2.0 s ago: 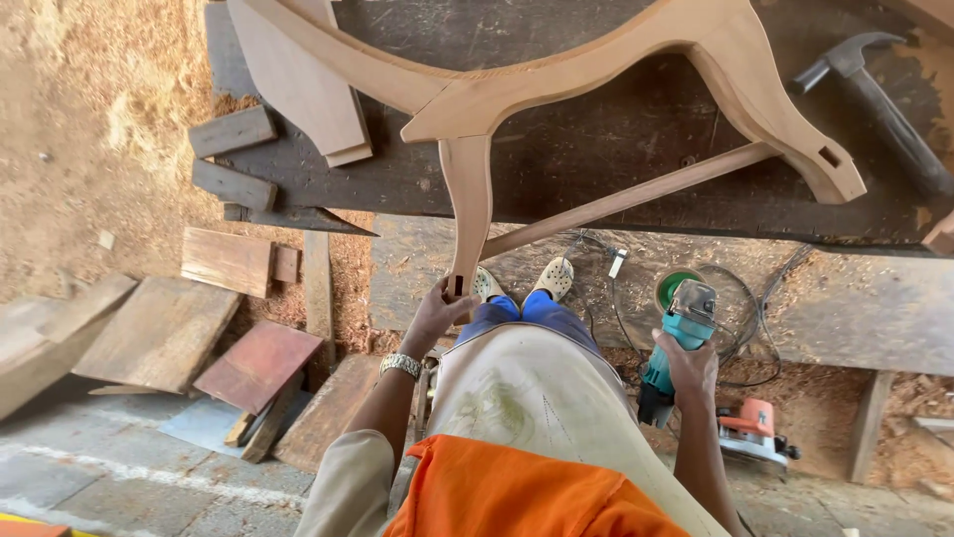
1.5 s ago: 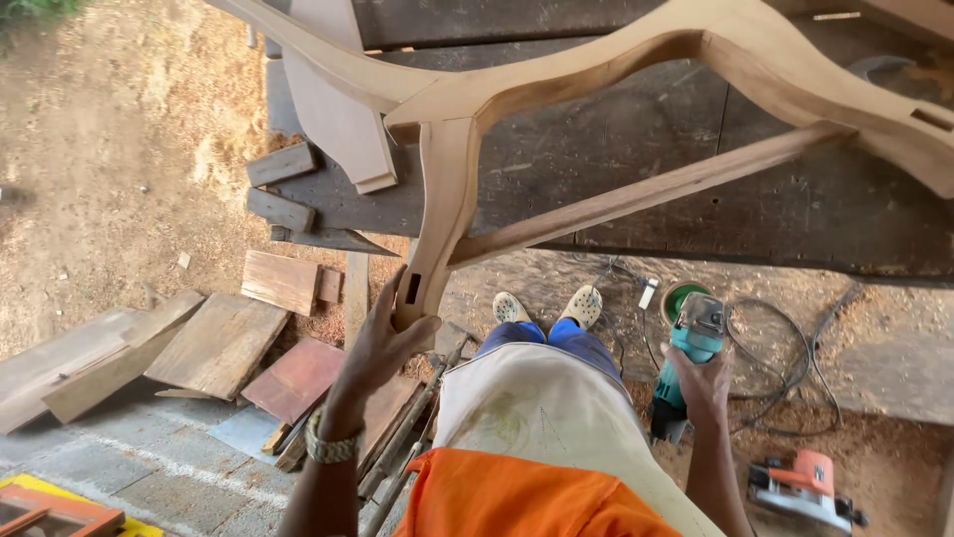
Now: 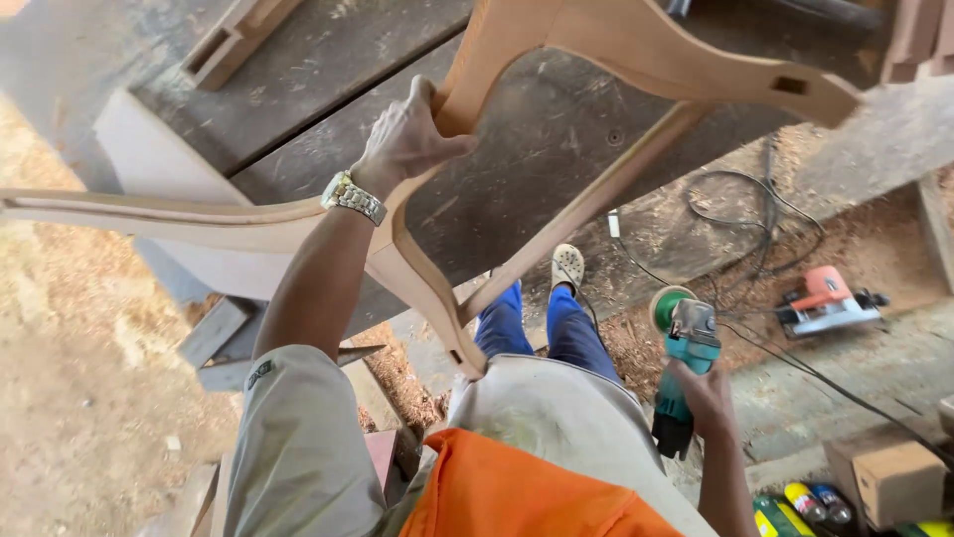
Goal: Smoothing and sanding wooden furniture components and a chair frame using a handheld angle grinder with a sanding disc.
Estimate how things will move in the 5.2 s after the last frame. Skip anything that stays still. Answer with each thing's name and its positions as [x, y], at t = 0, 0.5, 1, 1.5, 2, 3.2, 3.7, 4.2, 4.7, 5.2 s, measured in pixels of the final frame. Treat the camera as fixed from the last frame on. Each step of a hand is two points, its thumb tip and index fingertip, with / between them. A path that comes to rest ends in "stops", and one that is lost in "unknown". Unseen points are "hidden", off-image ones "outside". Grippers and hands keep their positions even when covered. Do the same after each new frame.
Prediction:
curved wooden chair side frame: [459, 104] [290, 222] [161, 473] [210, 413] [249, 401] [295, 385] stops
teal angle grinder with green sanding disc: [687, 358] [688, 307] [669, 302] [548, 328] [455, 333] [437, 309] [430, 317] [425, 319] [434, 305] [444, 292]
left hand: [470, 144]/[433, 96] [360, 213]/[211, 145] [233, 461]/[79, 495] [304, 406]/[245, 410] [335, 406]/[301, 401] [352, 419]/[338, 406] stops
right hand: [666, 359]/[670, 357] [670, 317]/[673, 307] [656, 327]/[655, 295] [549, 369]/[543, 329] [457, 371]/[460, 326] [438, 346]/[448, 293] [432, 354]/[439, 301] [429, 357]/[435, 305] [437, 343]/[446, 287] [443, 328]/[456, 275]

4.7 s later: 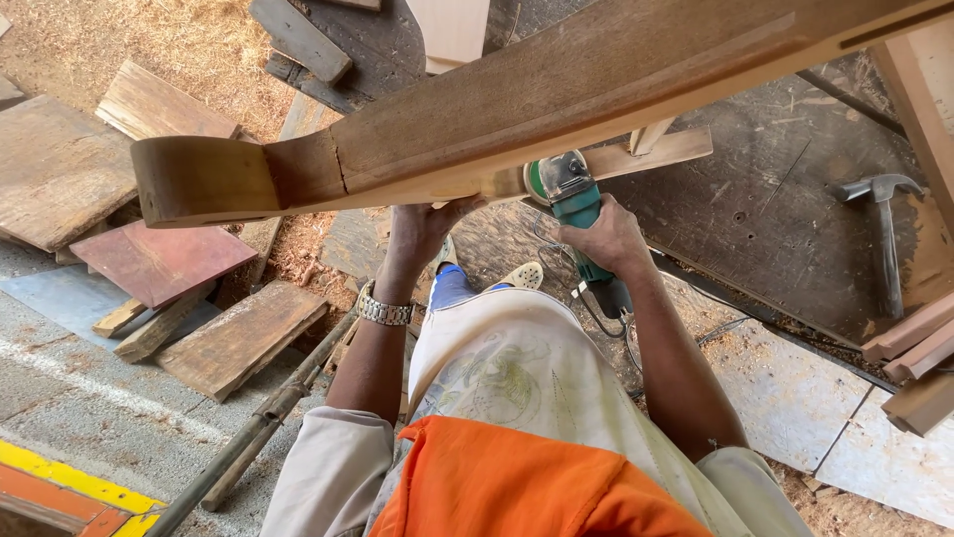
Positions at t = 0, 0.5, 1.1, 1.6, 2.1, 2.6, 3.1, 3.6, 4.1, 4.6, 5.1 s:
curved wooden chair side frame: [480, 127] [484, 127] [482, 128] [485, 127] [493, 130] [491, 132] [489, 131] [498, 130] [507, 124] [539, 135] [575, 177]
teal angle grinder with green sanding disc: [578, 212] [595, 212] [573, 212] [585, 212] [568, 222] [593, 220] [599, 218] [578, 230] [653, 289] [683, 277] [658, 281]
left hand: [481, 205]/[474, 186] [480, 202]/[475, 185] [482, 206]/[475, 186] [483, 205]/[475, 187] [484, 205]/[477, 188] [481, 206]/[475, 187] [483, 208]/[477, 190] [486, 208]/[477, 187] [493, 208]/[480, 186] [488, 217]/[474, 194] [453, 236]/[458, 215]
right hand: [555, 236]/[591, 213] [571, 232]/[607, 214] [553, 233]/[579, 215] [565, 228]/[598, 210] [546, 243]/[575, 220] [574, 238]/[606, 221] [578, 237]/[610, 220] [558, 255]/[574, 233] [630, 296]/[651, 286] [662, 273]/[663, 272] [650, 244]/[656, 240]

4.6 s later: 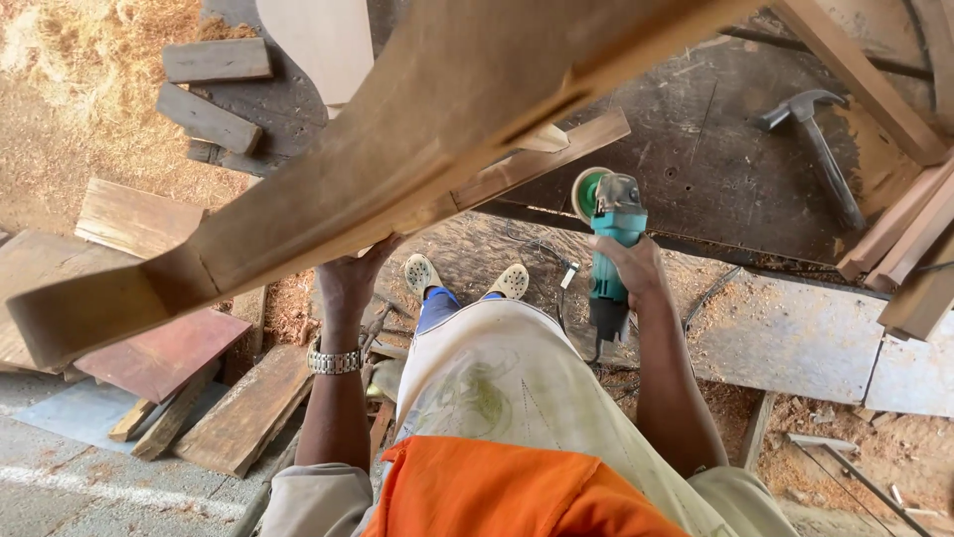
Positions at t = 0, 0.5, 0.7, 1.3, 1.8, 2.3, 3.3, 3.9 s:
curved wooden chair side frame: [425, 149] [488, 175] [497, 180] [497, 186] [496, 184] [479, 175] [341, 98] outside
teal angle grinder with green sanding disc: [616, 242] [596, 252] [597, 258] [595, 263] [579, 250] [527, 242] [629, 299] [644, 354]
left hand: [400, 240]/[383, 222] [391, 264]/[386, 243] [391, 267]/[385, 249] [399, 271]/[390, 251] [401, 267]/[399, 243] [397, 262]/[407, 244] [377, 129]/[342, 85] [396, 1]/[367, 2]
right hand: [593, 244]/[598, 242] [576, 219]/[585, 213] [577, 210]/[587, 196] [581, 208]/[595, 197] [553, 262]/[573, 251] [508, 261]/[536, 223] [601, 307]/[626, 297] [621, 354]/[631, 360]

